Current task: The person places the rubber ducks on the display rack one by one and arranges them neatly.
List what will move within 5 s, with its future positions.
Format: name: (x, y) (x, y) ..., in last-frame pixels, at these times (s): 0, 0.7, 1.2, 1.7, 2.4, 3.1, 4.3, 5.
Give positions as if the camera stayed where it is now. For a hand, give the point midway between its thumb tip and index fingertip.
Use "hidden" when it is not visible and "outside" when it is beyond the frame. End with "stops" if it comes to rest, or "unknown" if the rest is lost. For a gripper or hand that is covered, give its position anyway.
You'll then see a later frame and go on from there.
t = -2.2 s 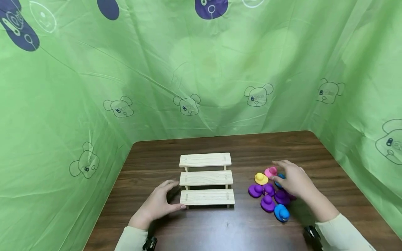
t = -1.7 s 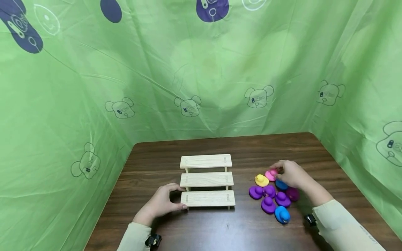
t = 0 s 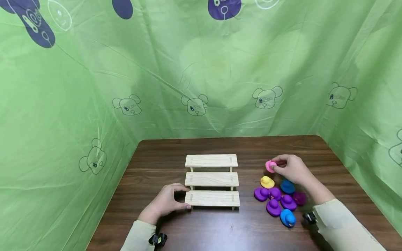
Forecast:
pink rubber duck: (271, 166) (247, 154) (227, 153) (209, 155) (192, 159) (194, 159) stops
right hand: (272, 165) (247, 153) (225, 152) (206, 155) (188, 158) (191, 158) (222, 156) (256, 164)

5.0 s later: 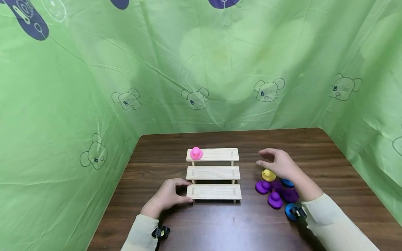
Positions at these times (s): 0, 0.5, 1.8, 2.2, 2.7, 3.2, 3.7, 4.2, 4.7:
yellow rubber duck: (268, 175) (269, 176) (265, 173) (264, 167) (256, 155) (241, 149) (227, 148) (217, 151) (213, 153)
blue rubber duck: (292, 212) (304, 214) stops
right hand: (258, 159) (268, 170) (264, 176) (264, 169) (256, 155) (241, 150) (227, 148) (216, 151) (211, 154)

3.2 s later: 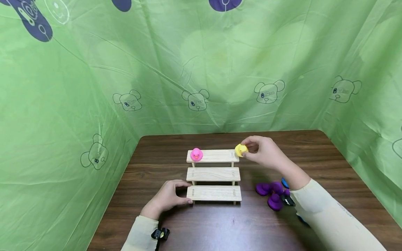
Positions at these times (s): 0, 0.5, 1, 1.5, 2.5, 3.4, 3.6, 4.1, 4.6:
yellow rubber duck: (241, 150) (228, 149) (217, 152) (213, 154) stops
right hand: (241, 151) (227, 149) (216, 152) (211, 155) (213, 156) (223, 150) (229, 150) (249, 152) (268, 155)

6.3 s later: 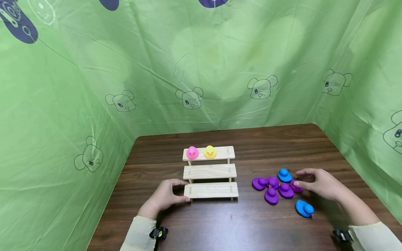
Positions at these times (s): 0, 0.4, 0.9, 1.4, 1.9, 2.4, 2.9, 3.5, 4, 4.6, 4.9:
magenta rubber duck: (296, 185) (297, 186) (297, 186) (297, 186) (297, 186) (297, 181) (294, 175) (280, 165) (269, 160) (251, 152) (245, 150)
right hand: (296, 181) (295, 182) (294, 184) (295, 187) (298, 187) (299, 181) (295, 174) (280, 165) (268, 159) (251, 152) (245, 150)

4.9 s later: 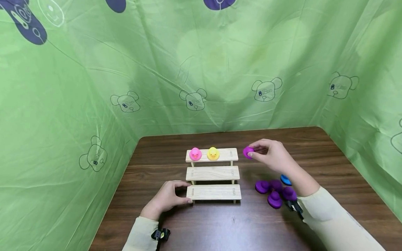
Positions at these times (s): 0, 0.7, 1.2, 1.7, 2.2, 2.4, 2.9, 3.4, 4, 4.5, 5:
magenta rubber duck: (249, 153) (236, 152) (231, 153) stops
right hand: (248, 152) (234, 151) (229, 153) (229, 153) (229, 153) (231, 152) (245, 149) (263, 153) (281, 162) (286, 172) (286, 176)

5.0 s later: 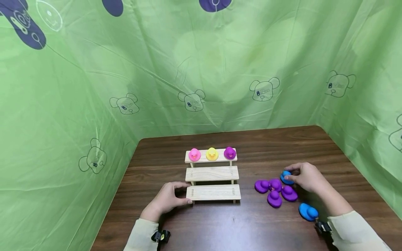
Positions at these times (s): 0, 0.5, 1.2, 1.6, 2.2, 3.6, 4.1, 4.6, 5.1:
blue rubber duck: (287, 177) (289, 176) (288, 176) (288, 176) (285, 174) (245, 171) (228, 173) (214, 175) (198, 177)
right hand: (286, 175) (285, 175) (286, 176) (288, 176) (285, 173) (246, 172) (229, 174) (214, 175) (198, 176)

